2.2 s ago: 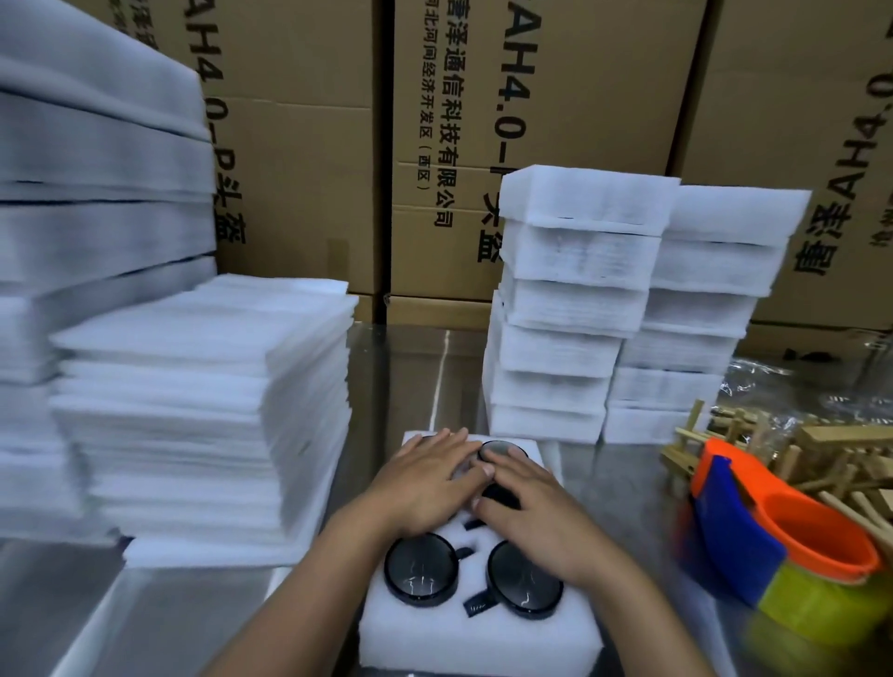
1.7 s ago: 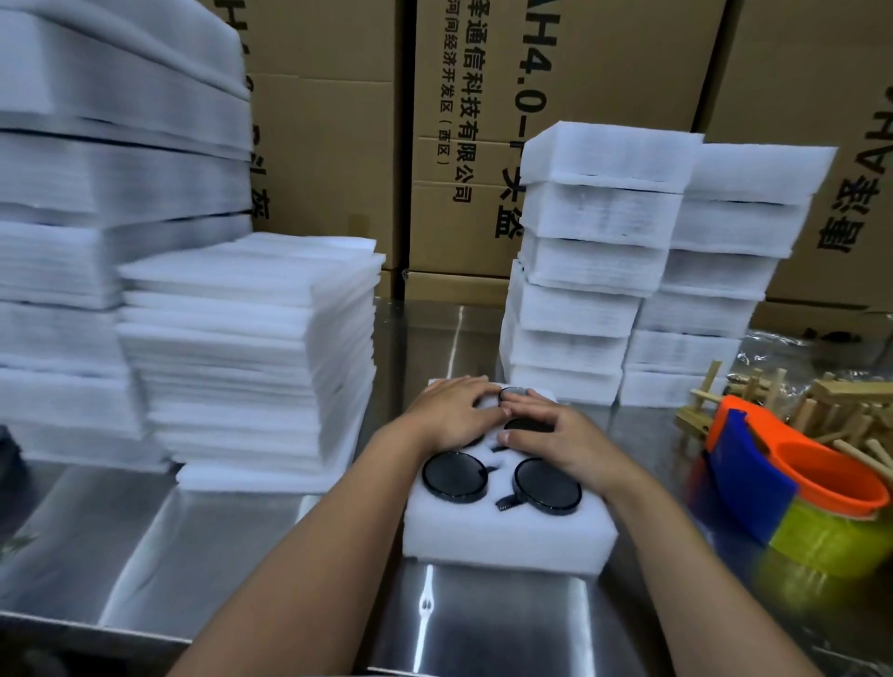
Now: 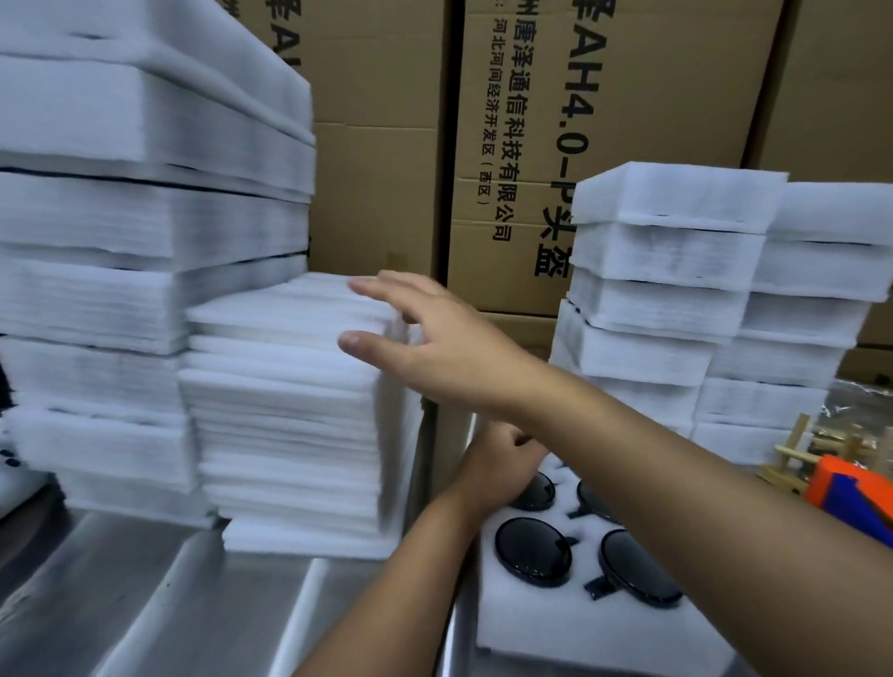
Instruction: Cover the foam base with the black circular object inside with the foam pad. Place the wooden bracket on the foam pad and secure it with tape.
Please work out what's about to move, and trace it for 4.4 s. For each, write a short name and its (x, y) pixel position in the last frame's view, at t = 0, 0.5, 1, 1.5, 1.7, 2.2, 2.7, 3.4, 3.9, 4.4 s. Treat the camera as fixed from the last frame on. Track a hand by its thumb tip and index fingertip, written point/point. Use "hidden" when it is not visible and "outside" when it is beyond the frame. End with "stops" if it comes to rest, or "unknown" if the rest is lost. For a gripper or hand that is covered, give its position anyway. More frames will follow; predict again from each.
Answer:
thin white foam pad: (296, 303) (315, 303) (426, 279) (581, 503) (581, 507) (580, 515) (587, 514) (608, 521) stops
three-peg wooden bracket: hidden hidden hidden hidden hidden hidden hidden hidden outside (636, 452)
right hand: (340, 334)/(341, 284) (359, 338)/(363, 318) (517, 312)/(521, 289) (709, 584)/(692, 567) (698, 579)/(692, 573) (697, 601)/(694, 598) (691, 612)/(687, 597) outside outside (675, 507)/(690, 469)

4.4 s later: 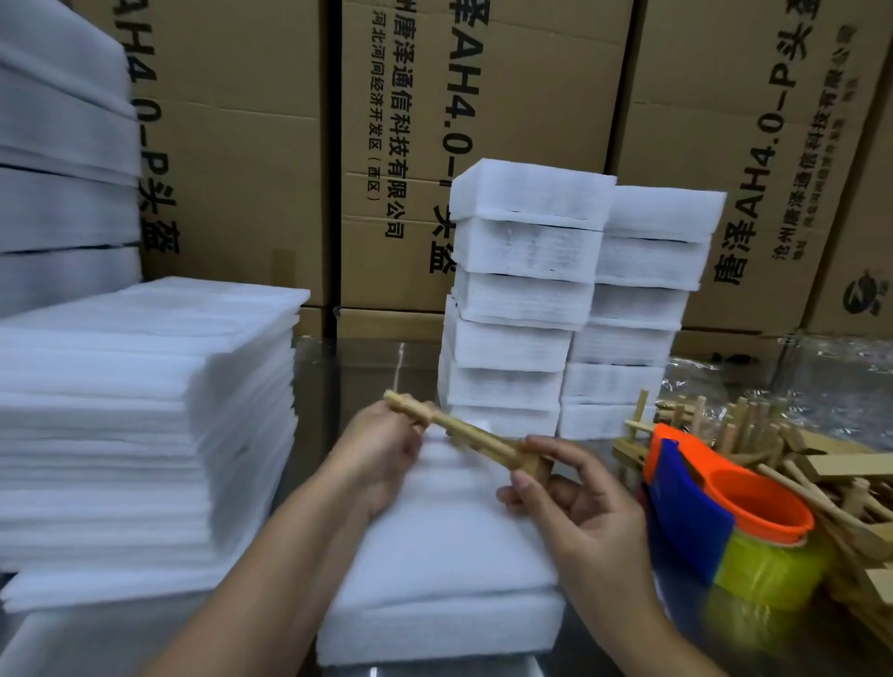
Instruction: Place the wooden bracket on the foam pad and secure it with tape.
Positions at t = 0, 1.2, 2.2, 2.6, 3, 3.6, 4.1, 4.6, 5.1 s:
three-peg wooden bracket: (474, 437) (468, 478) (510, 486) stops
blue and orange tape dispenser: (731, 514) (731, 514) (676, 423) (563, 394) (546, 398) (555, 385) (688, 417) (657, 481) (639, 498)
left hand: (420, 430)/(428, 411) (359, 435)/(365, 411) (402, 384)/(399, 362) (422, 347)/(460, 361) (441, 390)/(463, 391) (429, 364)/(438, 387) (309, 417)/(292, 450) (349, 531)/(345, 523) (489, 408)/(461, 357)
right hand: (511, 486)/(522, 448) (490, 532)/(475, 508) (693, 416)/(666, 424) (653, 380)/(630, 392) (638, 500)/(604, 376) (609, 461)/(578, 337) (739, 437)/(703, 341) (699, 497)/(668, 412) (678, 510)/(658, 439)

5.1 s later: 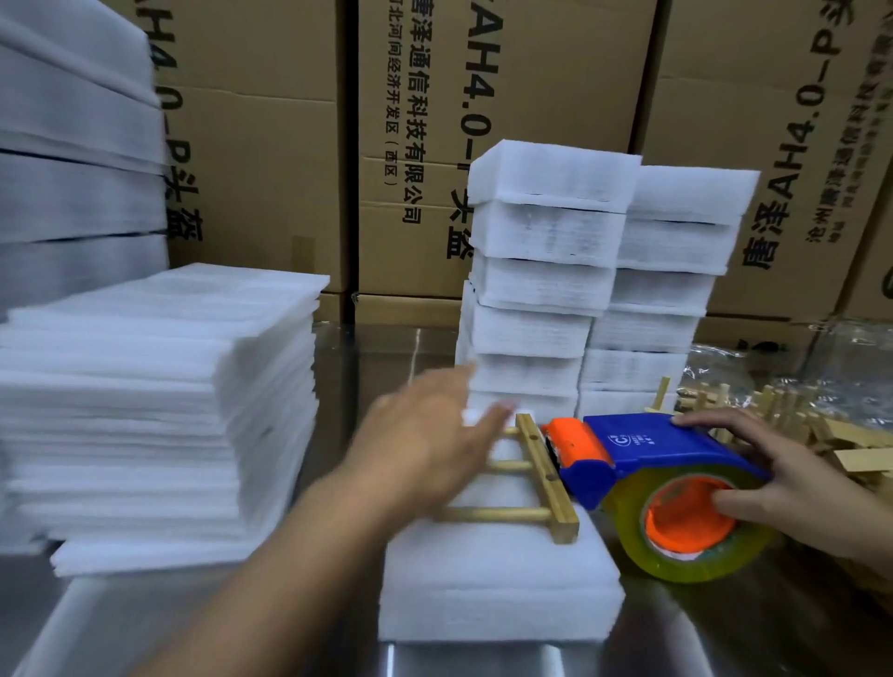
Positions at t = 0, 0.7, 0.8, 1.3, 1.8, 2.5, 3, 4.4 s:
white foam base with black cups: (498, 611) (498, 611) (498, 611) (498, 611) (498, 611) (498, 611) (498, 611) (359, 304)
thin white foam pad: (491, 497) (491, 497) (491, 497) (491, 497) (491, 497) (491, 497) (491, 497) (365, 273)
three-peg wooden bracket: (525, 472) (525, 472) (525, 472) (525, 472) (525, 472) (525, 472) (525, 472) (380, 272)
blue and orange tape dispenser: (659, 486) (678, 478) (687, 477) (698, 497) (683, 499) (666, 426) (672, 492) (688, 501)
left hand: (507, 394)/(479, 343) (572, 479)/(544, 407) (570, 479)/(544, 409) (573, 479)/(545, 407) (573, 478)/(547, 410) (571, 477)/(542, 408) (415, 459)/(426, 460) (401, 428)/(432, 443)
right hand: (699, 498)/(679, 427) (728, 493)/(696, 399) (743, 494)/(706, 399) (755, 501)/(685, 432) (702, 481)/(637, 441) (686, 482)/(654, 397) (642, 504)/(606, 481) (385, 280)/(418, 278)

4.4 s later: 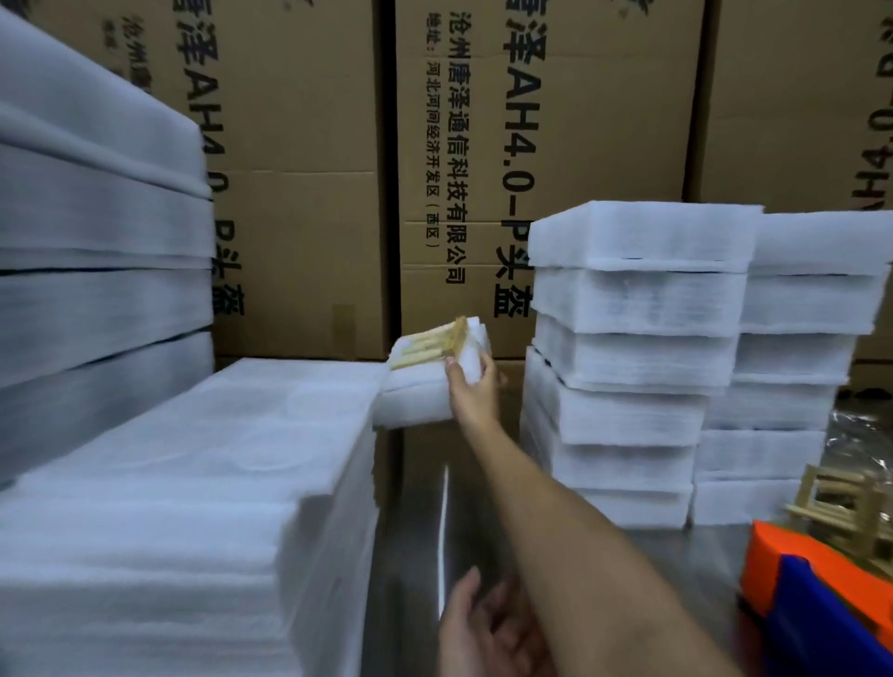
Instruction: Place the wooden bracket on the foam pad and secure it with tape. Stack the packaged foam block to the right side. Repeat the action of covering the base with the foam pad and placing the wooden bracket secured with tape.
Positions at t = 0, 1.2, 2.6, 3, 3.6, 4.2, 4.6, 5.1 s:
white foam base with black cups: (426, 395) (487, 449) stops
thin white foam pad: (430, 357) (483, 418) stops
three-peg wooden bracket: (435, 345) (488, 396) stops
white foam base with black cups: (642, 236) (627, 237) outside outside stops
thin white foam pad: (230, 426) (230, 426) (230, 426) (230, 426) (296, 411) (633, 658) (631, 670) (634, 675)
left hand: (492, 561)/(536, 583) (527, 591)/(552, 598) (526, 576)/(493, 519) unknown
right hand: (446, 357)/(478, 350) (672, 261)/(656, 202) outside (282, 601)/(289, 442) (478, 424)/(439, 392) outside outside outside

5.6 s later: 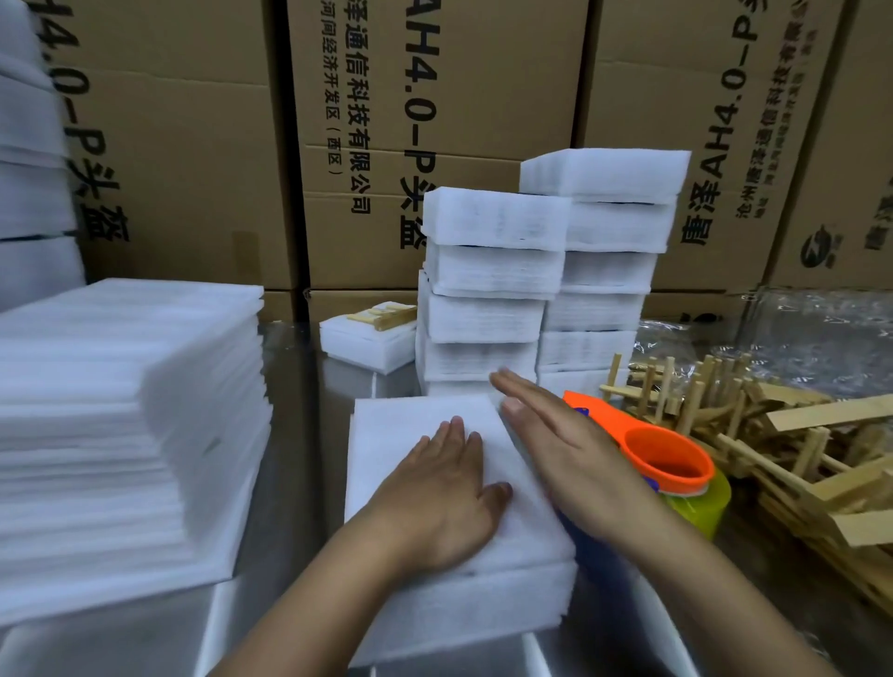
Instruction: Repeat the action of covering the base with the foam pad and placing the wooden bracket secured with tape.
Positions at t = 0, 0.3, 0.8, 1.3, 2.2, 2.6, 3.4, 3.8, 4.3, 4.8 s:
three-peg wooden bracket: hidden hidden hidden (672, 392) (494, 395) (475, 451) (472, 448) (472, 463) (479, 468) (482, 467)
left hand: (503, 473)/(480, 415) (441, 438)/(461, 452) (480, 434)/(439, 394) (480, 433)/(441, 394) (463, 427)/(439, 392) (460, 434)/(458, 399) (363, 342)/(399, 351) (468, 395)/(477, 386) (498, 443)/(467, 397) (500, 445)/(466, 399)
right hand: (499, 395)/(482, 364) (457, 414)/(440, 407) (648, 351)/(655, 337) (665, 356)/(649, 338) (503, 328)/(499, 306) (518, 381)/(504, 377) (495, 427)/(484, 414) (484, 466)/(475, 443) (484, 456)/(484, 410) (489, 475)/(481, 428)

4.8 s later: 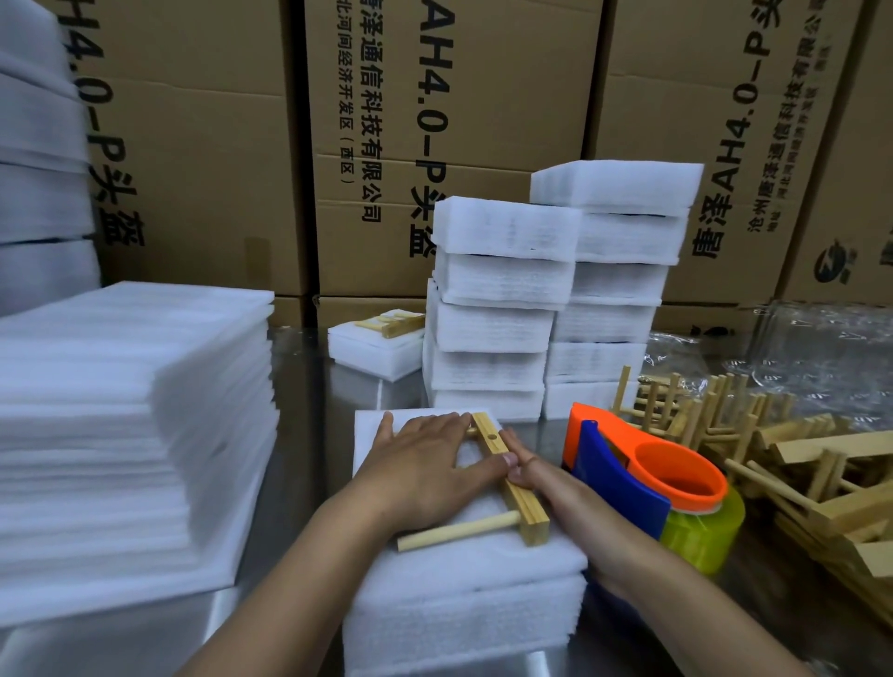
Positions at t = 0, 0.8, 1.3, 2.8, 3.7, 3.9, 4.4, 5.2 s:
blue and orange tape dispenser: (653, 484) (615, 400) (520, 387) (586, 366) (612, 460) (611, 471) (608, 478) (678, 468)
left hand: (507, 457)/(474, 409) (497, 422)/(466, 386) (453, 360)/(468, 370) (301, 293)/(313, 316) (326, 524)/(324, 535) (318, 532)/(316, 517) (537, 460)/(484, 398) (532, 484)/(476, 412)
right hand: (496, 487)/(488, 439) (653, 405)/(643, 394) (648, 371)/(644, 360) (640, 430)/(632, 279) (657, 466)/(627, 385) (655, 472)/(626, 394) (647, 482)/(618, 404) (710, 475)/(668, 392)

